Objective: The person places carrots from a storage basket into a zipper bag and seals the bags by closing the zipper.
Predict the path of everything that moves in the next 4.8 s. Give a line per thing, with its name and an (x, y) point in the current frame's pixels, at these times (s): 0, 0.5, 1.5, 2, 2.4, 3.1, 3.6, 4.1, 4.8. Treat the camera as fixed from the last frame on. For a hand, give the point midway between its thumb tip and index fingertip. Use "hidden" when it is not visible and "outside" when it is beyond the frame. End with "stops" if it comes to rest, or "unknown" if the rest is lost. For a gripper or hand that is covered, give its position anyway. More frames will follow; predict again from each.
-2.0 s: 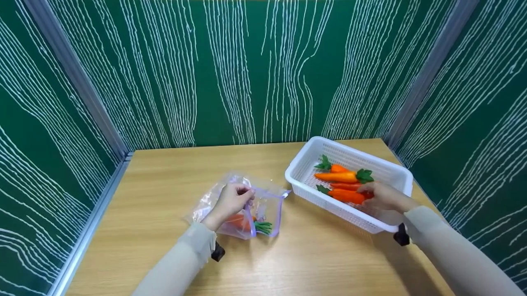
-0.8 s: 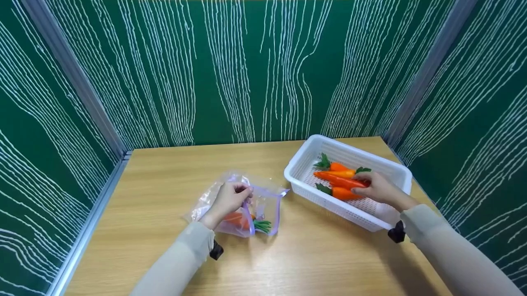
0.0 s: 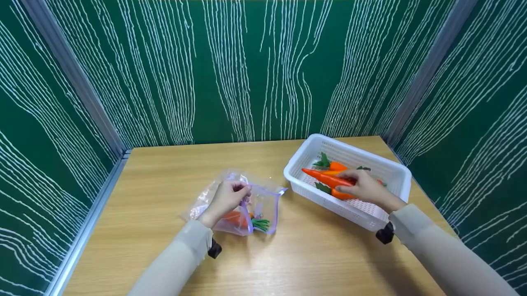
long red-orange carrot with green stub: (329, 180) (319, 184) (304, 194) (297, 200) (291, 204) (284, 207) (279, 209) (275, 210) (270, 215)
right hand: (345, 182) (334, 185) (320, 195) (314, 201) (308, 206) (300, 210) (295, 212) (290, 212) (288, 215)

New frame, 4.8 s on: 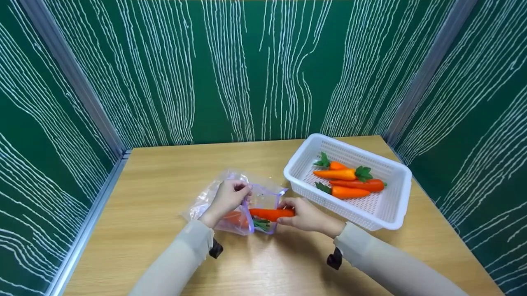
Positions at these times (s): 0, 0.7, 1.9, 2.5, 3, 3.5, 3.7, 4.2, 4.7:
long red-orange carrot with green stub: (270, 215) (268, 216) (257, 215) (252, 212) (250, 209) stops
right hand: (288, 215) (289, 219) (280, 220) (274, 216) (272, 213) (271, 214) (270, 215) (273, 214) (282, 203)

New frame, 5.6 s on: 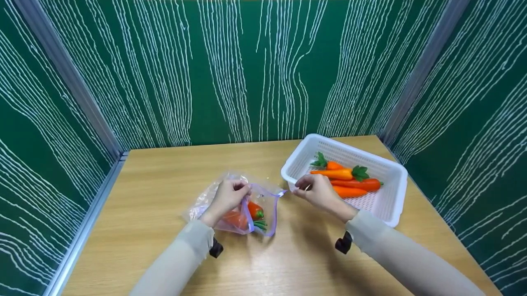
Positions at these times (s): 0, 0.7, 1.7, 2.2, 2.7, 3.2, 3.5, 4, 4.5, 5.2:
right hand: (305, 188) (323, 179) (334, 178) (338, 183) (342, 188) (349, 190) (349, 191) (351, 197) (351, 195) (347, 182)

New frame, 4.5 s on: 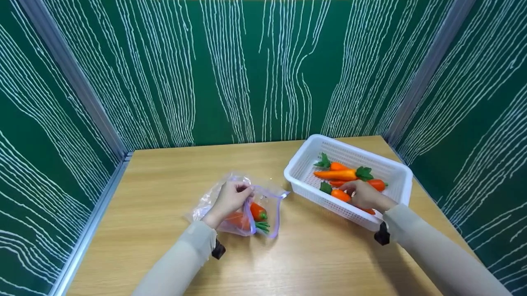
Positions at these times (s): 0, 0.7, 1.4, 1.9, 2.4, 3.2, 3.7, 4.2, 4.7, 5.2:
orange carrot with green leaves: (350, 200) (348, 191) (338, 184) (334, 183) (328, 186) (314, 195) (310, 200) (304, 206) (299, 212) (295, 218)
right hand: (354, 196) (351, 183) (342, 179) (336, 179) (329, 181) (318, 190) (313, 194) (307, 200) (301, 208) (297, 214)

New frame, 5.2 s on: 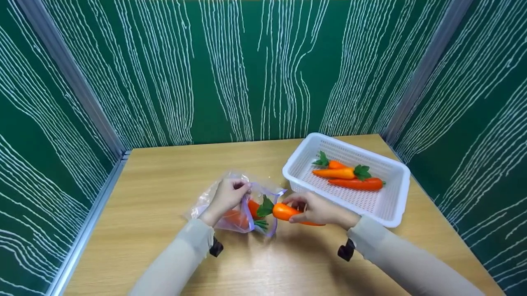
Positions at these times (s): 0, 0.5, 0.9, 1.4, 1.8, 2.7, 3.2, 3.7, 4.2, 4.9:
orange carrot with green leaves: (293, 215) (287, 217) (281, 217) (274, 218) (269, 215) (262, 213) (257, 210) (255, 209) (255, 208) (249, 205)
right hand: (295, 212) (290, 214) (284, 214) (278, 213) (277, 213) (270, 214) (265, 212) (272, 215) (273, 212) (264, 209)

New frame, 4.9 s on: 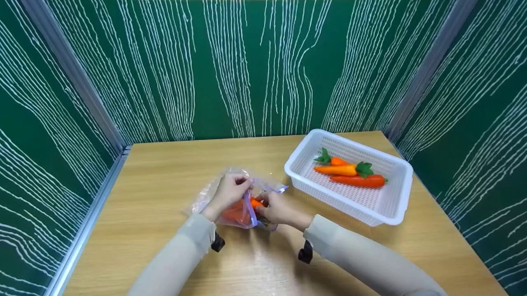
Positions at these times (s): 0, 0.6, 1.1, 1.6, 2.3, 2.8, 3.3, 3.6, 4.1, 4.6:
right hand: (265, 205) (261, 204) (268, 203) (281, 192) (305, 181) (318, 175) (328, 169) (333, 162) (341, 153) (346, 150)

